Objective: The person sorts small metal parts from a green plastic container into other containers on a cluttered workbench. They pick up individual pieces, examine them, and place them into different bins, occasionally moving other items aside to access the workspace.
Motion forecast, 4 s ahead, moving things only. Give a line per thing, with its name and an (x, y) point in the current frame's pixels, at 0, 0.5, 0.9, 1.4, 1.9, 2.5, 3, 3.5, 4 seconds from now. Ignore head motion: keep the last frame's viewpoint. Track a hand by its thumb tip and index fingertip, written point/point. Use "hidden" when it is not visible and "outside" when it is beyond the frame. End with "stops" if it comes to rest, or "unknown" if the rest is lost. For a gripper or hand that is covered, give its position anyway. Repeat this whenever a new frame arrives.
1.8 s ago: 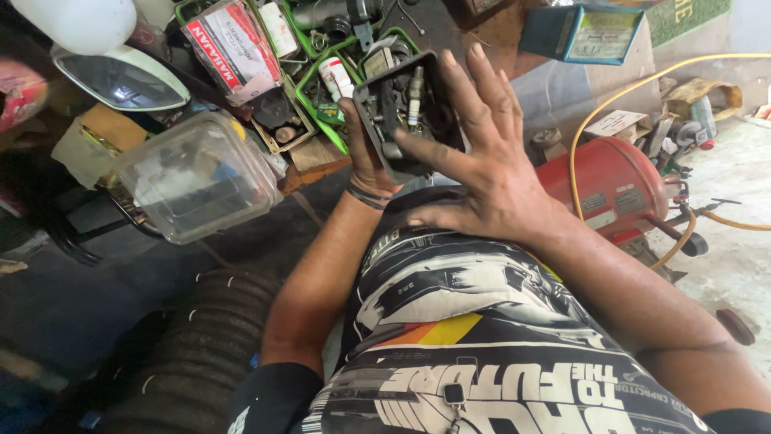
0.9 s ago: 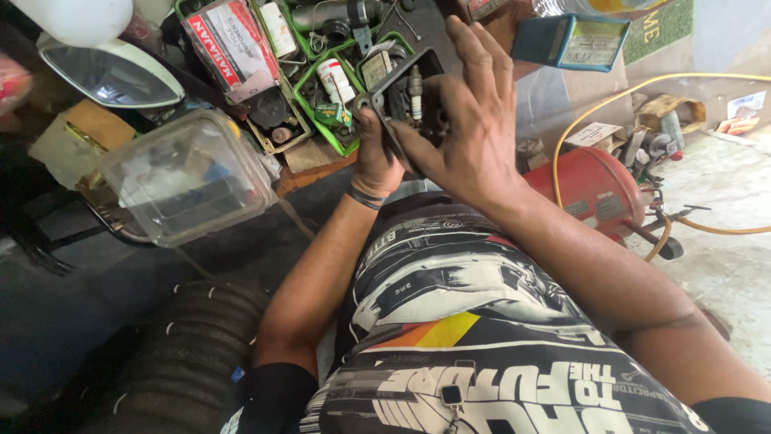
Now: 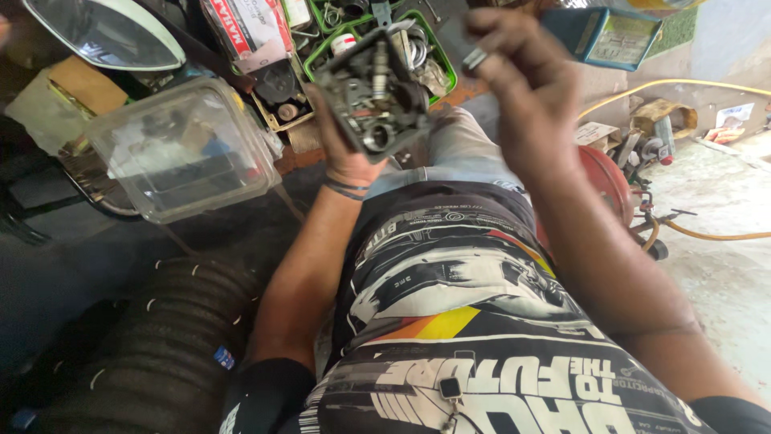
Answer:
small dark plastic bin of metal parts: (373, 96) (361, 101) (408, 70) (428, 100) (439, 106) (429, 103) (427, 108) (428, 110) (426, 101)
small shiny metal sleeve: (476, 58) (433, 71) hidden hidden hidden hidden hidden hidden hidden
left hand: (306, 95)/(367, 61) (290, 101)/(357, 65) (380, 90)/(393, 70) (387, 100)/(404, 100) (396, 119)/(409, 92) (424, 141)/(425, 108) (420, 159)/(416, 101) (423, 155)/(416, 111) (412, 129)/(412, 110)
right hand: (476, 73)/(482, 66) (441, 83)/(445, 65) (430, 110)/(434, 73) (432, 152)/(437, 116) (437, 154)/(449, 121) (438, 159)/(441, 129) (437, 164)/(439, 130) (434, 124)/(445, 86) (435, 150)/(432, 112)

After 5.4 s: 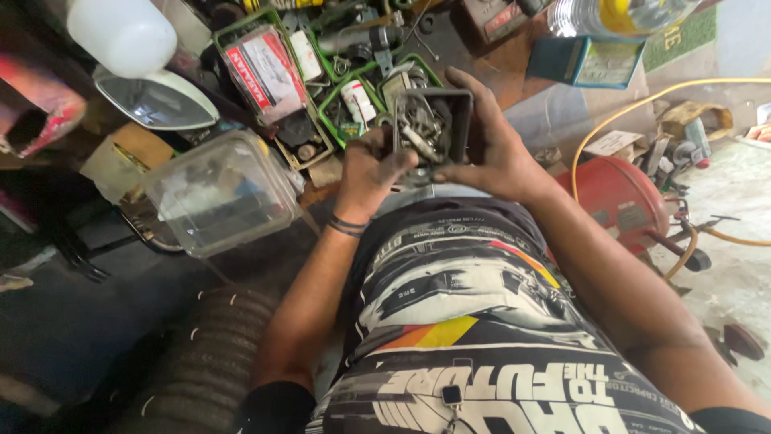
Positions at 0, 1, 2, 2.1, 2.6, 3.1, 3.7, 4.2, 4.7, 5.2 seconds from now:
small dark plastic bin of metal parts: (431, 130) (431, 122) (428, 129) (430, 131) (434, 132) (436, 133) (436, 129) (446, 147) (475, 100) (476, 86)
flat bent metal bracket: hidden (409, 137) (392, 152) (381, 154) (389, 147) (400, 169) (398, 170) (340, 143) (369, 151) (370, 147)
left hand: (414, 159)/(411, 144) (411, 175)/(410, 130) (403, 158)/(401, 141) (388, 149)/(388, 145) (415, 138)/(433, 115) (398, 127)/(435, 109) (390, 129)/(434, 120) (373, 136)/(374, 156) (401, 147)/(397, 167) (402, 140)/(398, 162)
right hand: (439, 183)/(455, 77) (446, 180)/(465, 68) (444, 177)/(454, 81) (446, 177)/(456, 82) (448, 173)/(457, 86) (449, 176)/(458, 86) (450, 167)/(460, 84) (467, 174)/(472, 107) (496, 110)/(504, 77) (503, 63)/(516, 44)

